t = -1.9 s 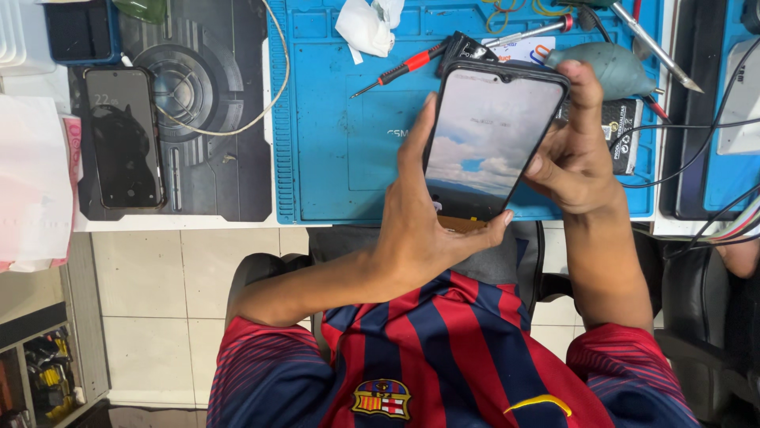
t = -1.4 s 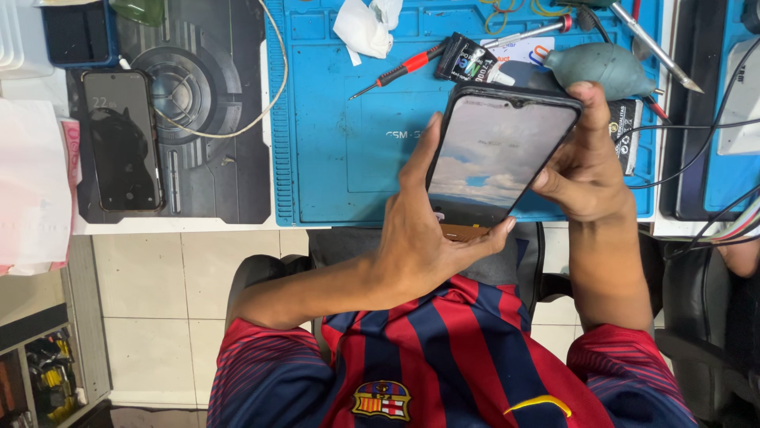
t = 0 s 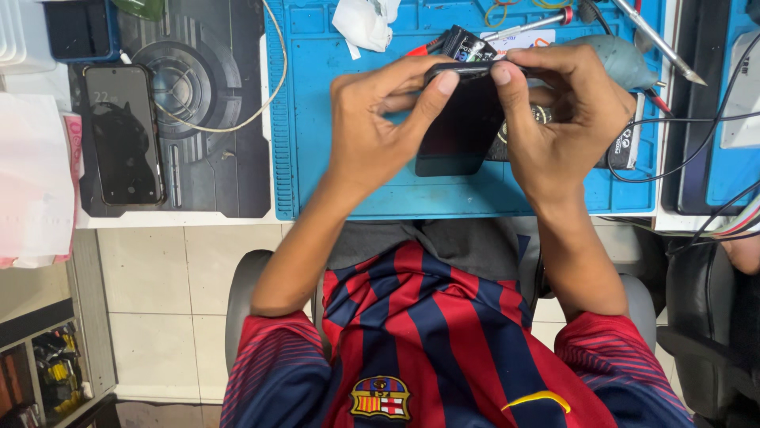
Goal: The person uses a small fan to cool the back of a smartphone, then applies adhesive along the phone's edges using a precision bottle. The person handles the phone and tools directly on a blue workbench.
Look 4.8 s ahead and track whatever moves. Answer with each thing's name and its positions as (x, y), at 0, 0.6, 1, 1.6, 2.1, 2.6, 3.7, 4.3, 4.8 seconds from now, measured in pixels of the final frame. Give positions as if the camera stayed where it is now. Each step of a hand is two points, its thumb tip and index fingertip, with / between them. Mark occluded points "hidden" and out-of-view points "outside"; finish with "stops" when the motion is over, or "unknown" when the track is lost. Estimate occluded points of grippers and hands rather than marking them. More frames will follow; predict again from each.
black smartphone with teardrop notch: (461, 119) (458, 97) (456, 96) (458, 94) (458, 99) (459, 120) (470, 123) stops
left hand: (445, 78)/(450, 55) (430, 126)/(421, 18) (417, 184)/(412, 26) (426, 179)/(417, 26) (443, 175)/(417, 32) (442, 80)/(424, 68) (452, 80)/(440, 68) (468, 89)/(431, 78) (431, 120)/(434, 73)
right hand: (502, 58)/(521, 53) (482, 114)/(512, 16) (472, 170)/(525, 36) (460, 178)/(515, 30) (457, 177)/(535, 34) (527, 82)/(530, 67) (546, 97)/(577, 23) (517, 90)/(537, 45) (511, 107)/(514, 70)

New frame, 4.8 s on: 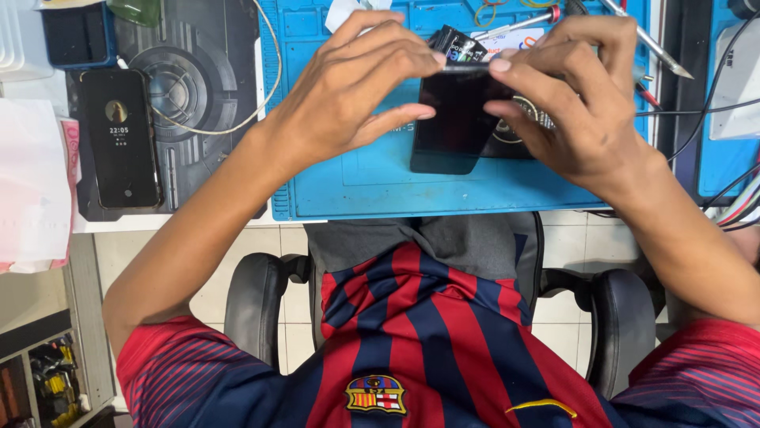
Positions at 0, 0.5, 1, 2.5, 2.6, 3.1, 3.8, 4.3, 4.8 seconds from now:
black smartphone with teardrop notch: (456, 120) (460, 101) (464, 103) (415, 101) (413, 97) (422, 108) (410, 97) (413, 93) (411, 73)
small green and black fan: hidden hidden hidden outside outside (526, 47) (496, 26) outside (498, 31)
left hand: (422, 119)/(422, 72) (411, 164)/(426, 42) (415, 178)/(428, 46) (370, 67)/(440, 54) (371, 67)/(441, 60) (380, 81)/(452, 82) (379, 82)/(439, 82) (417, 128)/(417, 41) (417, 168)/(357, 27)
right hand: (499, 105)/(500, 67) (470, 161)/(520, 102) (453, 169)/(509, 84) outside outside (530, 111)/outside (523, 78)/outside (586, 16)/outside (514, 117)/outside

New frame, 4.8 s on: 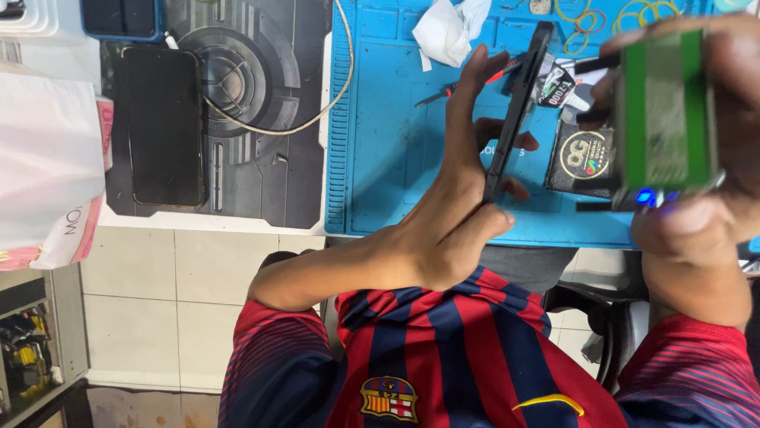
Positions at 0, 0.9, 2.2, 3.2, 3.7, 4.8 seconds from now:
black smartphone with teardrop notch: (514, 121) (534, 158) (561, 160) (520, 152) (501, 139) (504, 132)
small green and black fan: (659, 119) (620, 238) (537, 295) (692, 101) (595, 177) (562, 184)
left hand: (496, 215)/(465, 65) (492, 188)/(531, 89) (499, 178)/(569, 129) (469, 107)/(556, 105) (462, 100)/(535, 103) (465, 117)/(533, 110)
right hand: (667, 216)/(671, 75) (587, 322)/(589, 246) (564, 285)/(545, 241) (597, 170)/(729, 14) (552, 222)/(630, 101) (540, 238)/(590, 142)

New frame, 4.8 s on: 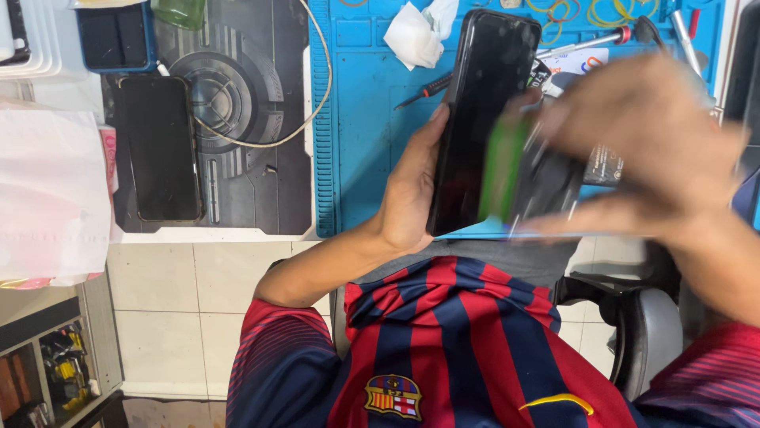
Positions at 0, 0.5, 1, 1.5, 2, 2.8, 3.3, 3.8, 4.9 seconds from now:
black smartphone with teardrop notch: (479, 121) (498, 125) (509, 128) (504, 129) (502, 122) (481, 117) (507, 119) (493, 157) (505, 144)
small green and black fan: (532, 169) (523, 214) (511, 234) (503, 231) (482, 234) (568, 149) (500, 208) (547, 139) (522, 173)
left hand: (438, 109)/(507, 97) (465, 123)/(512, 91) (469, 124)/(521, 88) (447, 116)/(511, 113) (440, 109)/(517, 114) (423, 94)/(498, 85) (443, 117)/(516, 128) (452, 130)/(517, 125) (454, 121)/(521, 133)
right hand: (517, 224)/(553, 124) (525, 240)/(542, 154) (515, 257)/(529, 174) (505, 259)/(516, 162) (480, 230)/(487, 169) (534, 189)/(605, 95) (487, 238)/(517, 147) (517, 184)/(572, 81) (511, 207)/(552, 110)

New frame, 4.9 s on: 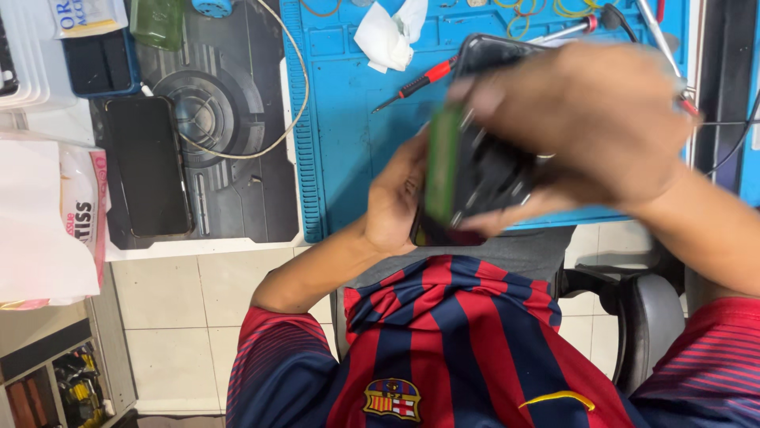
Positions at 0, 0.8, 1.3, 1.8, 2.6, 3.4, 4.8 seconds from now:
black smartphone with teardrop notch: (475, 140) (461, 133) (447, 120) (482, 156) (468, 156) (466, 137) (483, 171)
small green and black fan: (480, 166) (484, 218) (487, 248) (557, 45) (515, 124) hidden (542, 74)
left hand: (423, 123)/(490, 128) (409, 113)/(484, 110) (393, 101)/(480, 85) (441, 134)/(512, 133) (427, 130)/(487, 124) (413, 118)/(492, 116) (449, 138)/(514, 137)

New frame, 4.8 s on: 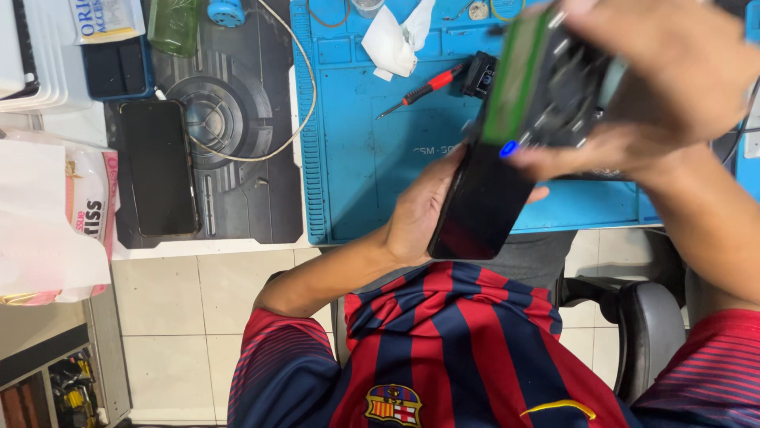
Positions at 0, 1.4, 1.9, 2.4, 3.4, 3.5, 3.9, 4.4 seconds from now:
black smartphone with teardrop notch: (488, 176) (464, 129) (490, 169) (485, 130) (479, 153) (467, 142) (469, 134) (483, 142)
small green and black fan: (549, 81) (488, 256) (567, 72) (473, 211) (572, 92) (582, 80) (488, 260) (496, 187)
left hand: (456, 144)/(519, 144) (409, 99)/(508, 91) (453, 147)/(518, 156) (428, 135)/(491, 139) (429, 136)/(499, 143) (417, 120)/(492, 125) (417, 121)/(498, 109) (435, 135)/(501, 135)
right hand: (508, 154)/(559, 41) (495, 277)/(484, 212) (541, 125)/(611, 14) (461, 240)/(469, 146) unknown

